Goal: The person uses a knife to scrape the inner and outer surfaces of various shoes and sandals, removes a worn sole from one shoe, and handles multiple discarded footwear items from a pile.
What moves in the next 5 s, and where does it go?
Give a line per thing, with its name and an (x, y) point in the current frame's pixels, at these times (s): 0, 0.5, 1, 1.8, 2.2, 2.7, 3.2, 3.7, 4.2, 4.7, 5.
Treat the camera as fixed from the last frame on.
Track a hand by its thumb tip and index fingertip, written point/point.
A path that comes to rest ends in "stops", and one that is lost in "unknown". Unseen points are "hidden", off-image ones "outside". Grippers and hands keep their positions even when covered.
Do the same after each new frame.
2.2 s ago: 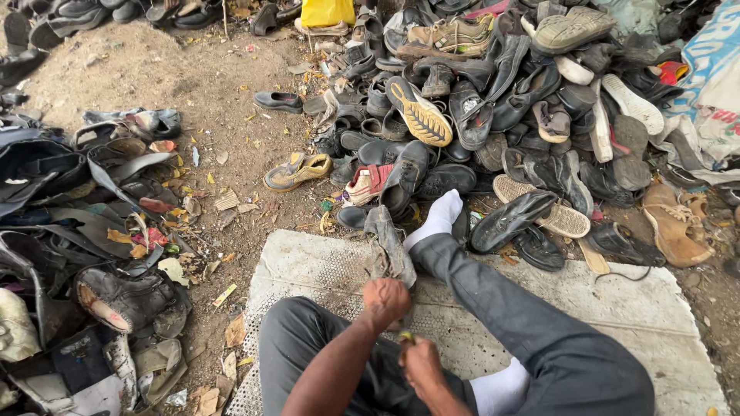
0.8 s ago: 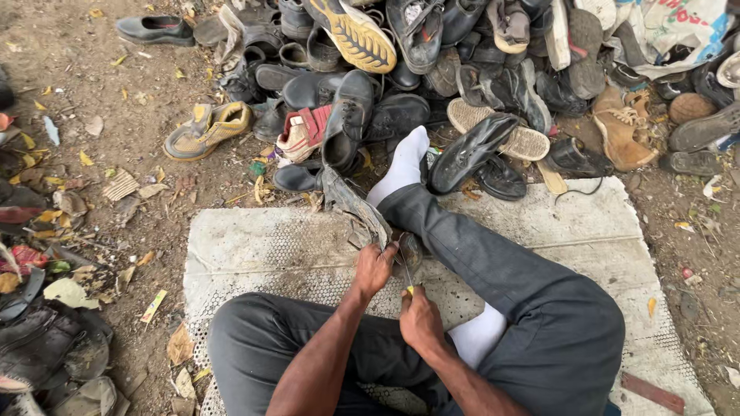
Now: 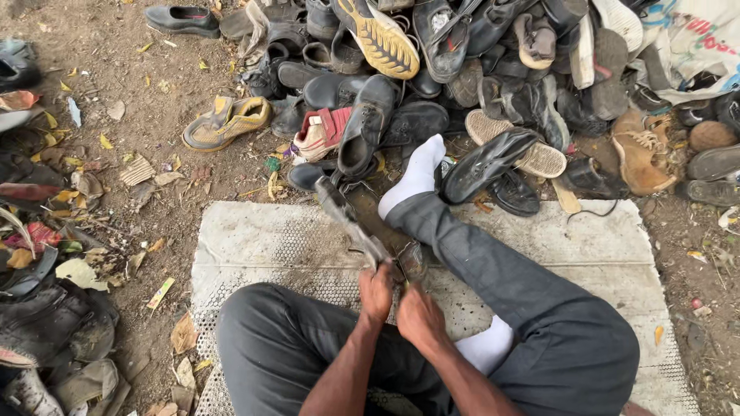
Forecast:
yellow-handled knife: (406, 281) hidden hidden hidden (411, 277) hidden hidden hidden hidden (383, 246) (383, 250)
worn grey shoe upper: (355, 228) (347, 236) (346, 233) (362, 217) (341, 240) (340, 242) (338, 241) (338, 239) (333, 241) stops
left hand: (390, 261)/(392, 273) (366, 280)/(359, 292) (352, 288)/(349, 295) (424, 243)/(412, 217) (353, 222)/(342, 209) (348, 218)/(344, 220) (346, 217)/(343, 222) (349, 219)/(343, 219) (346, 223)/(340, 224) (343, 223)/(338, 227) (342, 225)/(337, 228)
right hand: (408, 298)/(413, 292) (395, 312)/(396, 304) (401, 307)/(405, 297) (387, 315)/(392, 299) (408, 285)/(409, 272) (367, 215)/(355, 204) (380, 224)/(366, 214) (377, 234)/(373, 228) (386, 247)/(375, 238) (400, 259)/(391, 246) (409, 270)/(391, 250)

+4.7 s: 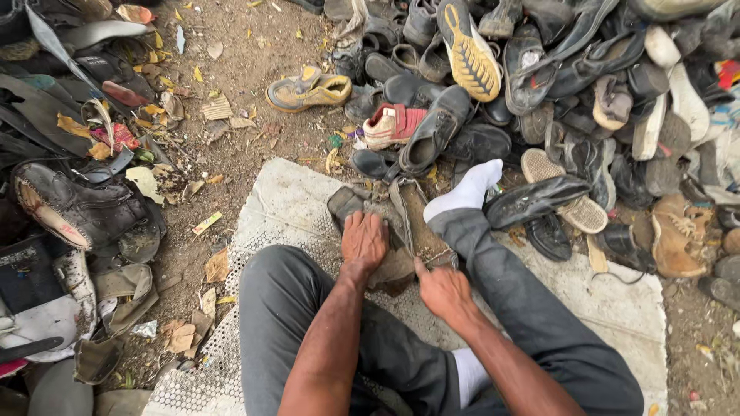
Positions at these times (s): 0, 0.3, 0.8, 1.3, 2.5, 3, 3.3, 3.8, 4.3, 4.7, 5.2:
yellow-handled knife: (414, 259) (412, 263) (420, 290) (476, 276) (476, 287) (460, 282) (455, 278) (425, 266) (422, 255) (418, 280) (413, 284)
worn grey shoe upper: (372, 239) (371, 241) (332, 211) hidden hidden hidden hidden hidden hidden hidden hidden
left hand: (386, 224)/(379, 226) (384, 226)/(377, 227) (330, 186)/(328, 187) (264, 195)/(248, 190) (429, 272)/(413, 261) (426, 269)/(411, 266) (421, 261)/(410, 269) (418, 259)/(407, 269) stops
right hand: (427, 276)/(421, 261) (432, 290)/(420, 265) (434, 324)/(428, 296) (473, 293)/(471, 284) (475, 303)/(472, 296) (459, 301)/(454, 294) (454, 296)/(449, 289) (428, 278)/(429, 275) (426, 269)/(427, 260) (419, 300)/(418, 288) (412, 294)/(410, 291)

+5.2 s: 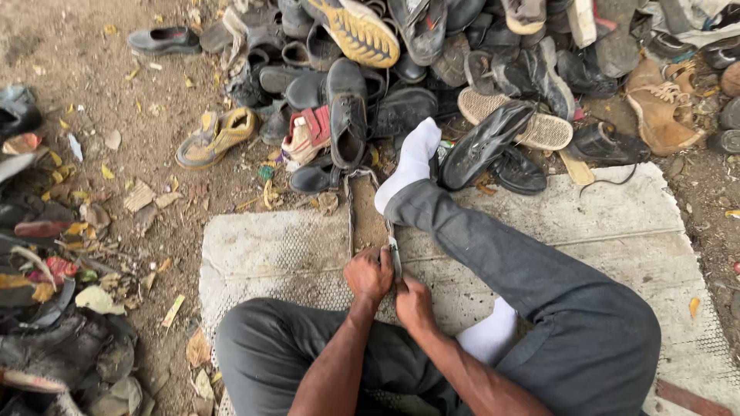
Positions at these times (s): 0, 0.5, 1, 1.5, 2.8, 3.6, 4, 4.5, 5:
yellow-handled knife: (397, 266) (397, 272) (424, 264) (404, 286) hidden (572, 313) (435, 263) (395, 242) (395, 255)
left hand: (384, 243)/(380, 254) (395, 244)/(385, 246) (404, 256)/(397, 247) (400, 258)/(399, 249) (405, 245)/(406, 246) (420, 251)/(406, 257) (393, 224)/(393, 232) (379, 233)/(381, 239) (382, 251)/(375, 262)
right hand: (399, 276)/(397, 274) (397, 279)/(387, 279) (417, 276)/(416, 266) (404, 278)/(400, 267) (402, 285)/(402, 265) (574, 309)/(561, 293) (438, 281)/(434, 275) (400, 254)/(399, 249) (397, 257)/(397, 251)

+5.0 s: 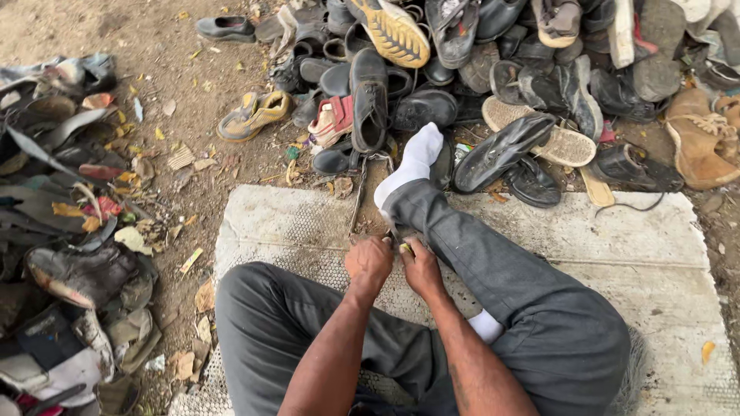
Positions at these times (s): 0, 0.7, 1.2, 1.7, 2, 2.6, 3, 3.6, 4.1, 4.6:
yellow-handled knife: (401, 245) (392, 253) (388, 264) (387, 265) hidden hidden hidden (407, 260) (414, 250) (421, 240)
small scrap of shoe material: hidden hidden hidden hidden hidden hidden hidden (381, 264) (380, 279) (277, 232)
left hand: (388, 238)/(381, 249) (388, 264)/(381, 279) (385, 270)/(381, 285) (383, 282)/(381, 288) (386, 285)/(384, 289) (388, 292)/(385, 294) (389, 290)/(388, 294) (390, 273)/(389, 282) (365, 282)/(373, 279) (292, 241)/(285, 222)
right hand: (403, 247)/(404, 242) (399, 256)/(396, 249) (407, 268)/(396, 261) (404, 272)/(395, 264) (397, 270)/(388, 260) (407, 274)/(393, 263) (395, 275)/(383, 263) (412, 269)/(409, 258) (379, 288)/(374, 283) (417, 257)/(415, 255)

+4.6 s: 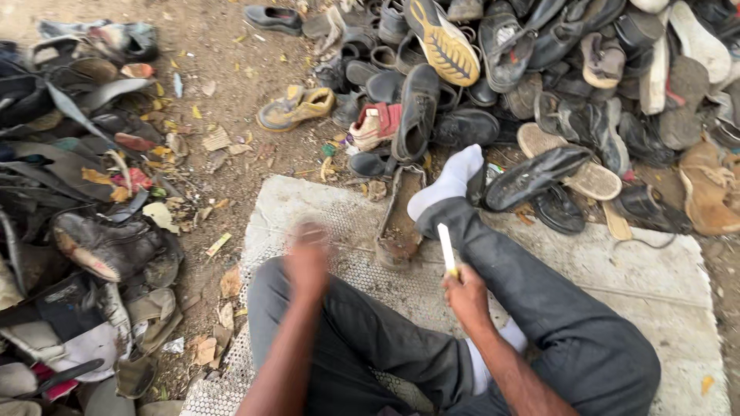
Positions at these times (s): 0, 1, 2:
yellow-handled knife: (450, 260) (445, 248) (431, 284)
worn brown shoe sole: (400, 216) (410, 215) (412, 227)
left hand: (326, 245)/(319, 225) (427, 248)/(417, 251) (362, 240)/(371, 254)
right hand: (445, 277)/(442, 274) (434, 254)/(442, 256) (414, 284)/(415, 255)

